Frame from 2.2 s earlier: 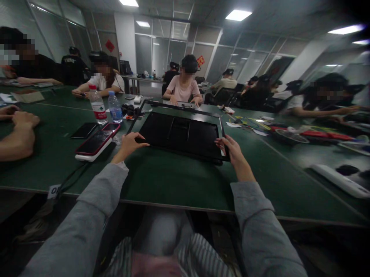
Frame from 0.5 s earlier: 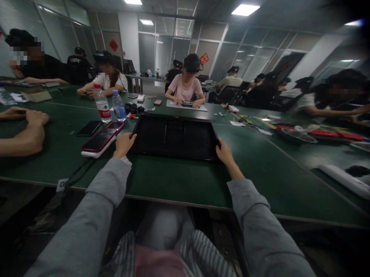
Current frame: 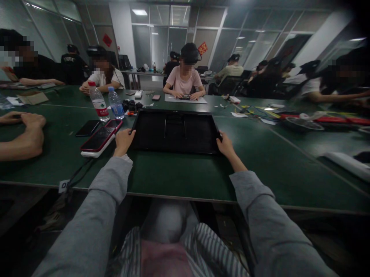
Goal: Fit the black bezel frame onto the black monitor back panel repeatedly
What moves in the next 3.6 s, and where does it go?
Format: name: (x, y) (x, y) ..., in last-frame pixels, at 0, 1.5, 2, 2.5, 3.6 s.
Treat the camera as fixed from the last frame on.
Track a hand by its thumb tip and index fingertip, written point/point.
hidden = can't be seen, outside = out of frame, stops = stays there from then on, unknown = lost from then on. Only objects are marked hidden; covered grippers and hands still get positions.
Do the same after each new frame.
black rectangular bezel frame: (175, 131) (260, 131) (262, 119) (265, 104) (170, 127)
black monitor back panel: (175, 132) (260, 132) (268, 135) (280, 140) (280, 140)
left hand: (135, 130)/(132, 131) (125, 125)/(127, 134) (125, 129)/(127, 136) (125, 129)/(128, 136) unknown
right hand: (215, 138)/(218, 130) (276, 152)/(299, 155) unknown

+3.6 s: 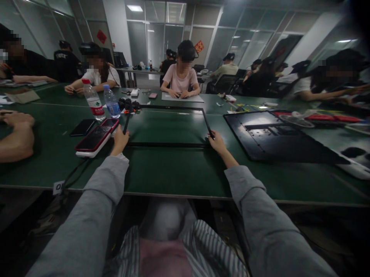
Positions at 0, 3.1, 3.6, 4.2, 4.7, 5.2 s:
black rectangular bezel frame: (167, 126) (180, 108) (181, 125) (181, 125) (180, 128) (177, 130)
black monitor back panel: (273, 137) hidden (181, 129) (181, 129) (180, 129) (177, 131)

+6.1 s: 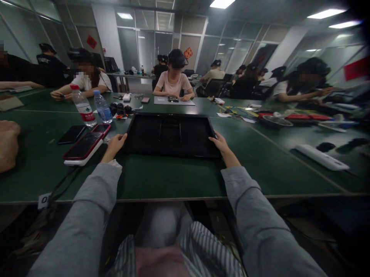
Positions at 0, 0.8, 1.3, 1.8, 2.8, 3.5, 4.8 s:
black rectangular bezel frame: (171, 135) hidden hidden (244, 107) (162, 131) (163, 138) (171, 128)
black monitor back panel: (171, 135) hidden hidden (250, 135) stops
left hand: (127, 135)/(125, 138) (120, 138)/(116, 139) (111, 133)/(115, 141) (114, 134)/(118, 141) (121, 139)/(123, 137) (129, 140)/(123, 133) (140, 142)/(135, 142)

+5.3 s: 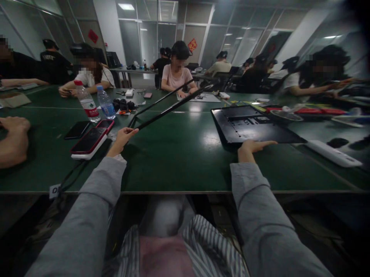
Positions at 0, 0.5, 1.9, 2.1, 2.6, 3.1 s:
black rectangular bezel frame: (171, 105) (176, 101) (170, 126) stops
black monitor back panel: (225, 125) (202, 122) (170, 127) stops
left hand: (139, 130)/(134, 132) (139, 130)/(132, 130) (138, 134)/(133, 131) (130, 132)/(125, 129) stops

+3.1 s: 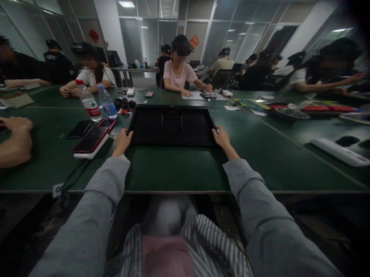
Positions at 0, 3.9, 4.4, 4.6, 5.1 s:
black rectangular bezel frame: (172, 125) (183, 113) (173, 127) (173, 129) (174, 131)
black monitor back panel: (172, 125) (271, 129) stops
left hand: (132, 132)/(128, 130) (135, 127)/(134, 128) (132, 134)/(130, 133) (134, 136)/(132, 137) (138, 134)/(134, 131)
right hand: (212, 129)/(215, 128) (224, 126)/(231, 119) (213, 134)/(213, 128) (213, 135)/(212, 128) (216, 135)/(215, 129)

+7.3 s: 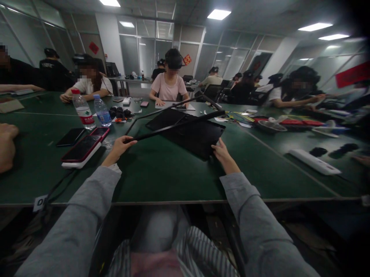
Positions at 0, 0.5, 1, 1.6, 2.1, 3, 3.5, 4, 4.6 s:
black rectangular bezel frame: (176, 118) (172, 131) (169, 133) (169, 136) stops
black monitor back panel: (188, 132) (171, 135) (169, 135) (169, 137) (169, 139) stops
left hand: (139, 142)/(133, 140) (140, 147)/(136, 143) (140, 150)/(135, 147) (132, 139)/(127, 134) unknown

